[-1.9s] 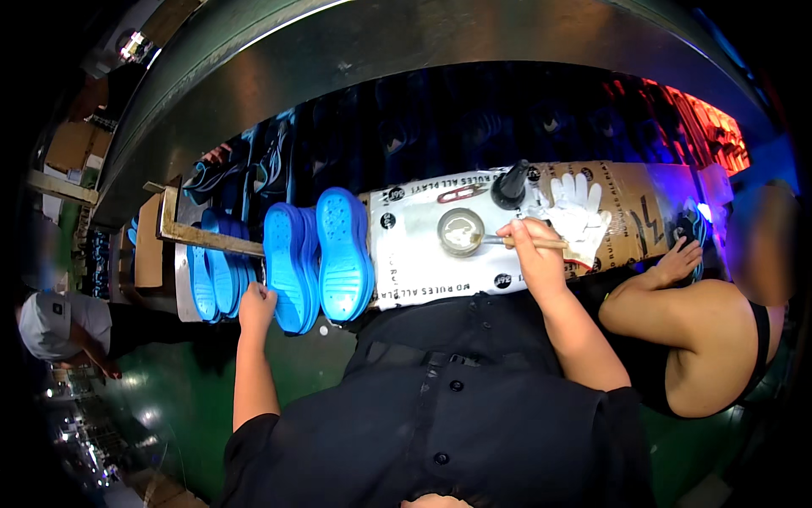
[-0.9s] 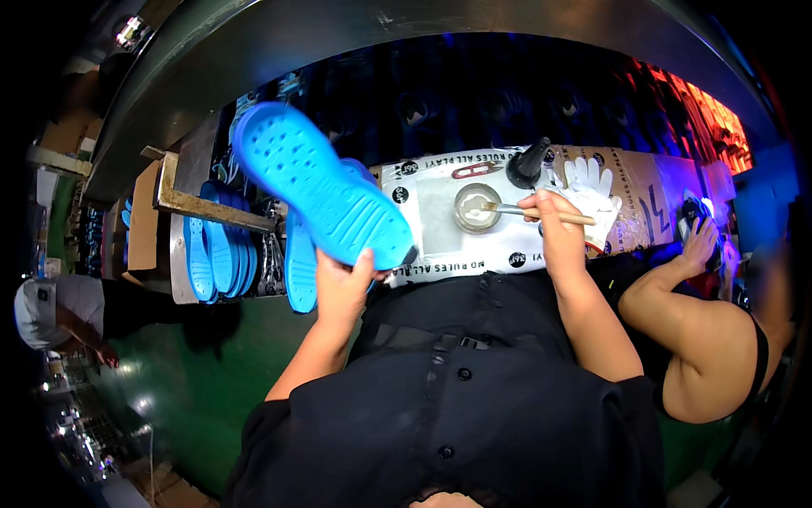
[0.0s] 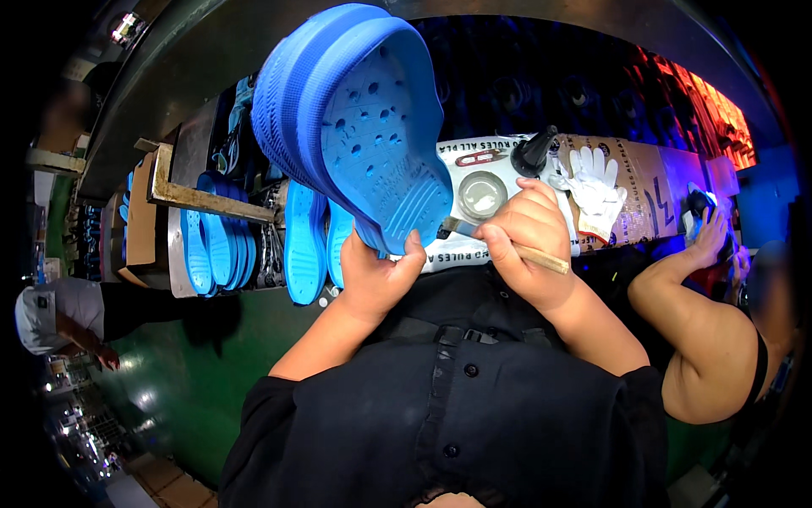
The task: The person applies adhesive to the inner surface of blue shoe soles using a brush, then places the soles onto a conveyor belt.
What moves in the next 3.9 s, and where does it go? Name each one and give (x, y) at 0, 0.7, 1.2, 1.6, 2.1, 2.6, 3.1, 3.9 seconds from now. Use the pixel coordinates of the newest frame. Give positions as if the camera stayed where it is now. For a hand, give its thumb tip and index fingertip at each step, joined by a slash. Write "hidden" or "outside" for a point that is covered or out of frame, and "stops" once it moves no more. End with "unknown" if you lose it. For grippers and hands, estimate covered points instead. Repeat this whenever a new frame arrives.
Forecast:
wooden-handled glue brush: (502, 243) (507, 251) (563, 268) (555, 249) (607, 255) (602, 251) (566, 232) (530, 198)
blue shoe sole: (358, 133) (361, 145) (435, 201) (305, 135) (695, 94) hidden hidden hidden
blue shoe sole: (339, 241) (339, 241) (339, 241) (339, 241) (339, 241) (339, 241) (339, 241) (363, 202)
left hand: (415, 236)/(396, 211) (420, 243)/(402, 210) (422, 243)/(413, 215) (410, 236)/(398, 200) (751, 122)/(736, 119) (512, 131)/(506, 109) (325, 240)/(311, 230) (350, 247)/(359, 230)
right hand: (491, 230)/(491, 239) (488, 240)/(495, 248) (487, 238)/(493, 245) (540, 226)/(533, 243) (611, 235)/(597, 247) (603, 232)/(589, 242) (553, 215)/(538, 228) (514, 186)/(512, 192)

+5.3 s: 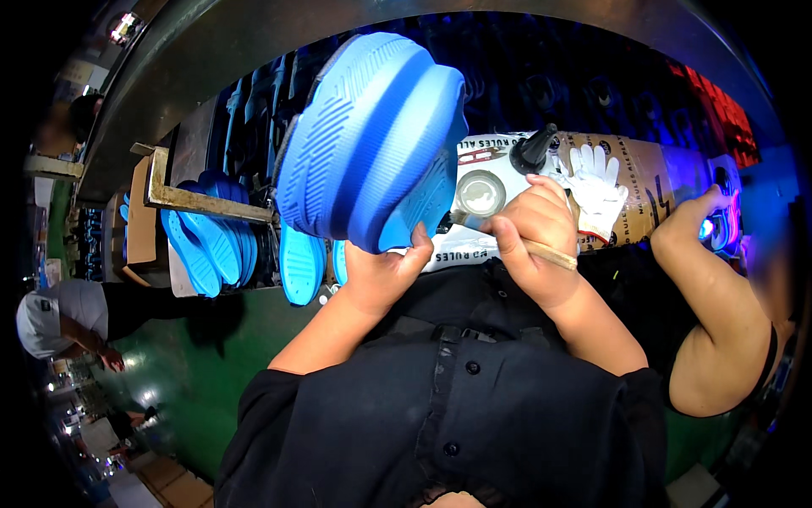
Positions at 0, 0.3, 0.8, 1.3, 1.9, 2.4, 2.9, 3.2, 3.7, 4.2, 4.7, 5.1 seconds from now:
wooden-handled glue brush: (513, 239) (506, 249) (542, 262) (578, 273) (602, 250) (592, 242) (553, 225) (557, 233) (555, 224) (530, 244) (521, 243) (521, 251)
blue shoe sole: (374, 146) (384, 152) (413, 188) (449, 219) (694, 86) hidden hidden hidden hidden hidden hidden hidden
blue shoe sole: (301, 260) (301, 260) (301, 260) (301, 260) (301, 260) (301, 260) (301, 260) (302, 241) (316, 211) (404, 123) (414, 129) (445, 148)
left hand: (420, 229)/(408, 203) (422, 230)/(415, 205) (430, 231)/(428, 210) (427, 234)/(420, 203) (755, 125)/(736, 114) (463, 91)/(462, 98) (276, 251)/(274, 254) (300, 256)/(287, 249) (350, 248)/(342, 223) (427, 228)/(396, 184) (426, 234)/(401, 190) (426, 243)/(409, 203)
right hand: (492, 222)/(499, 230) (490, 238)/(498, 244) (490, 242)/(499, 250) (512, 234)/(515, 247) (605, 230)/(591, 242) (596, 224)/(581, 234) (546, 209)/(531, 223) (561, 212)/(544, 228) (561, 198)/(541, 216) (516, 223)/(512, 237) (503, 227)/(515, 238) (506, 238)/(508, 244)

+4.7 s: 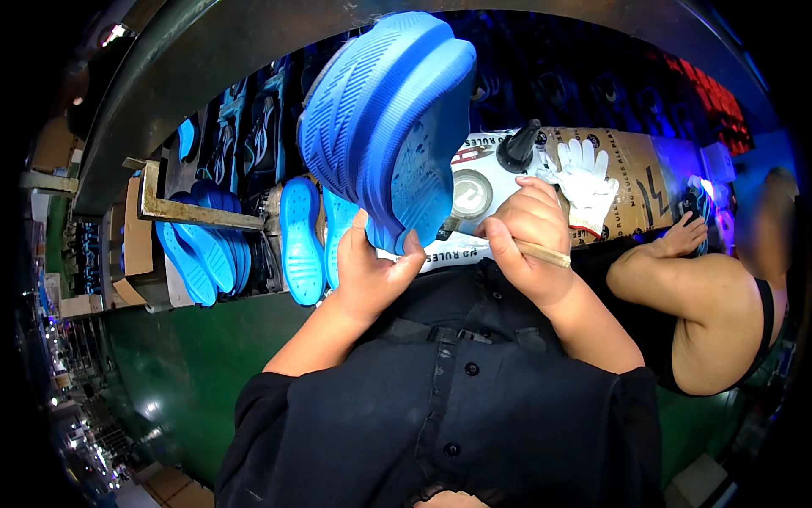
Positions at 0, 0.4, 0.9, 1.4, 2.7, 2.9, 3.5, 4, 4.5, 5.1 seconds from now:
wooden-handled glue brush: (505, 241) (505, 249) (541, 257) (563, 267) (595, 249) (567, 236) (526, 199) (510, 193) (533, 197) (509, 245)
blue shoe sole: (387, 133) (422, 150) (440, 171) (472, 188) hidden hidden hidden hidden hidden hidden
blue shoe sole: (336, 235) (336, 235) (336, 235) (336, 235) (336, 235) (336, 235) (360, 213) (363, 211) (318, 156) (338, 151)
left hand: (411, 236)/(384, 194) (412, 245)/(391, 206) (437, 244)/(416, 198) (433, 241)/(422, 205) (498, 142)/(491, 123) (326, 221)/(313, 200) (344, 248)/(347, 238) (355, 248)/(365, 243) (375, 226)/(354, 198) (412, 229)/(402, 204)
right hand: (485, 226)/(499, 236) (489, 237)/(492, 243) (490, 235)/(499, 242) (493, 228)/(496, 240) (601, 230)/(583, 241) (568, 216)/(552, 230) (513, 182)/(512, 193) (495, 179)/(500, 189) (533, 172)/(516, 193) (489, 228)/(494, 238)

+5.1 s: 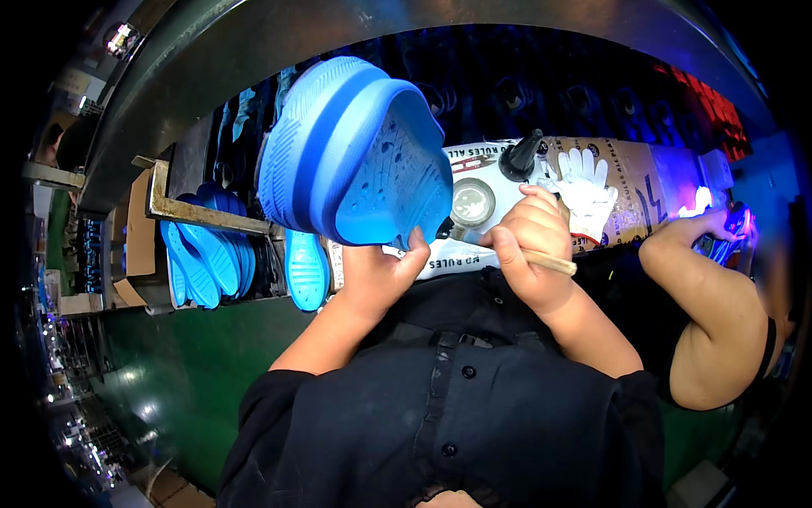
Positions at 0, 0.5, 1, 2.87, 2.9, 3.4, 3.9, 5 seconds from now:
wooden-handled glue brush: (513, 250) (509, 250) (496, 256) (608, 259) (607, 258) (569, 243) (531, 213) (537, 231)
blue shoe sole: (358, 155) (360, 158) (359, 195) hidden hidden hidden hidden hidden
blue shoe sole: (306, 267) (306, 267) (306, 267) (306, 267) (306, 267) (306, 267) (323, 235) (341, 149)
right hand: (493, 233)/(498, 243) (488, 237)/(499, 244) (471, 246)/(480, 251) (611, 238)/(596, 251) (611, 238)/(596, 251) (563, 224)/(556, 239) (513, 197)/(514, 205) (540, 202)/(521, 220)

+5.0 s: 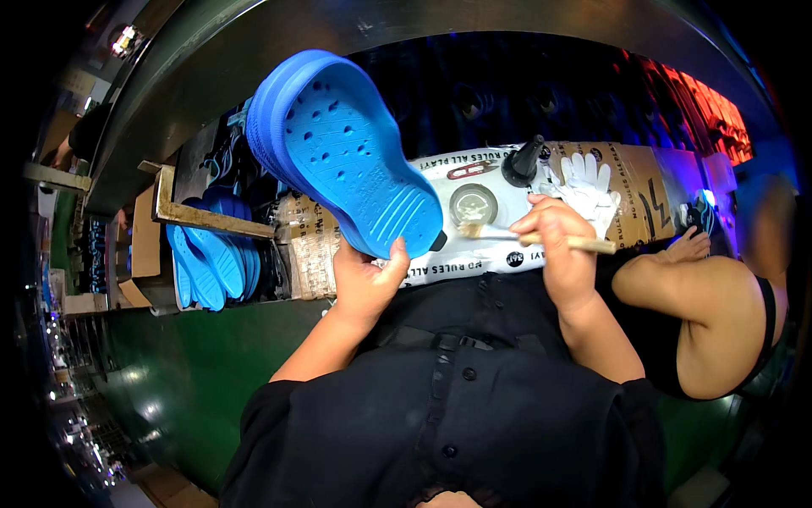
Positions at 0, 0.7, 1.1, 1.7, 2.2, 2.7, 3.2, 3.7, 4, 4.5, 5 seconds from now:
wooden-handled glue brush: (538, 237) (519, 258) (514, 265) (541, 269) (558, 261) (607, 261) (594, 256) (488, 208) hidden hidden hidden
blue shoe sole: (345, 157) (381, 152) (387, 163) (430, 181) (354, 145) (694, 101) hidden hidden hidden hidden hidden
left hand: (401, 242)/(379, 214) (421, 247)/(408, 224) (421, 253)/(416, 231) (436, 251)/(432, 226) (412, 237)/(406, 211) (723, 134)/(703, 109) (460, 132)/(465, 126) (218, 303)/(220, 301) (206, 292)/(202, 299) (210, 264)/(213, 270) (220, 281)/(227, 277)
right hand: (541, 210)/(522, 227) (497, 244)/(508, 253) (493, 251)/(502, 255) (493, 252)/(501, 254) (561, 238)/(545, 255) (617, 241)/(592, 251) (601, 236)/(581, 247) (497, 179)/(468, 203) (319, 216)/(306, 216) (260, 264)/(276, 226) (252, 258)/(267, 225)

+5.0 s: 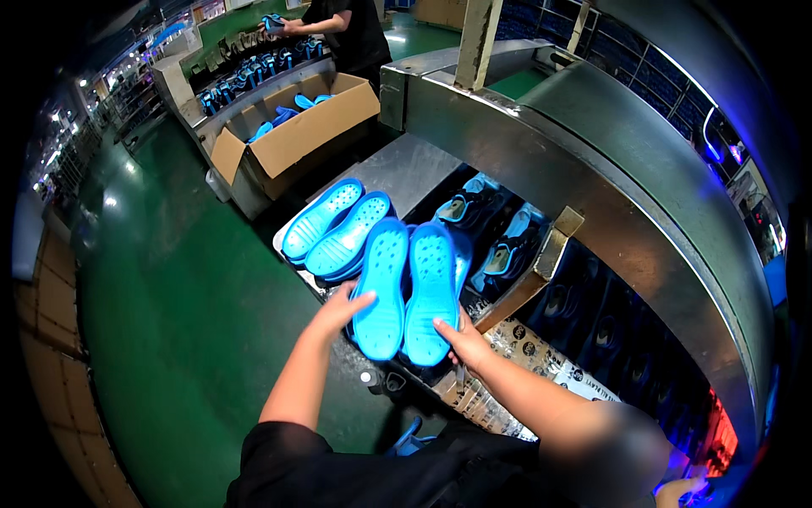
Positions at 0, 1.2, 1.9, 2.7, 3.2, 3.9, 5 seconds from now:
wooden-handled glue brush: hidden hidden (633, 435) (614, 450) (622, 452) (630, 468) (618, 476)
stacked bunch of blue shoe soles: (410, 292) (520, 376) (529, 375) (598, 418) stops
blue shoe sole: (431, 293) (535, 382) (518, 372) (540, 388) (542, 365) (599, 351) (604, 378)
left hand: (374, 296)/(363, 286) (477, 371)/(471, 349) (488, 384)/(483, 374) (534, 446)/(530, 412) (539, 431)/(540, 399) (586, 432)/(594, 399) (584, 443)/(600, 431)
right hand: (435, 323)/(453, 302) (536, 397)/(541, 394) (669, 415)/(651, 402) (619, 441)/(608, 444) (631, 443)/(620, 444) (645, 458)/(632, 458) (618, 470)/(615, 470)

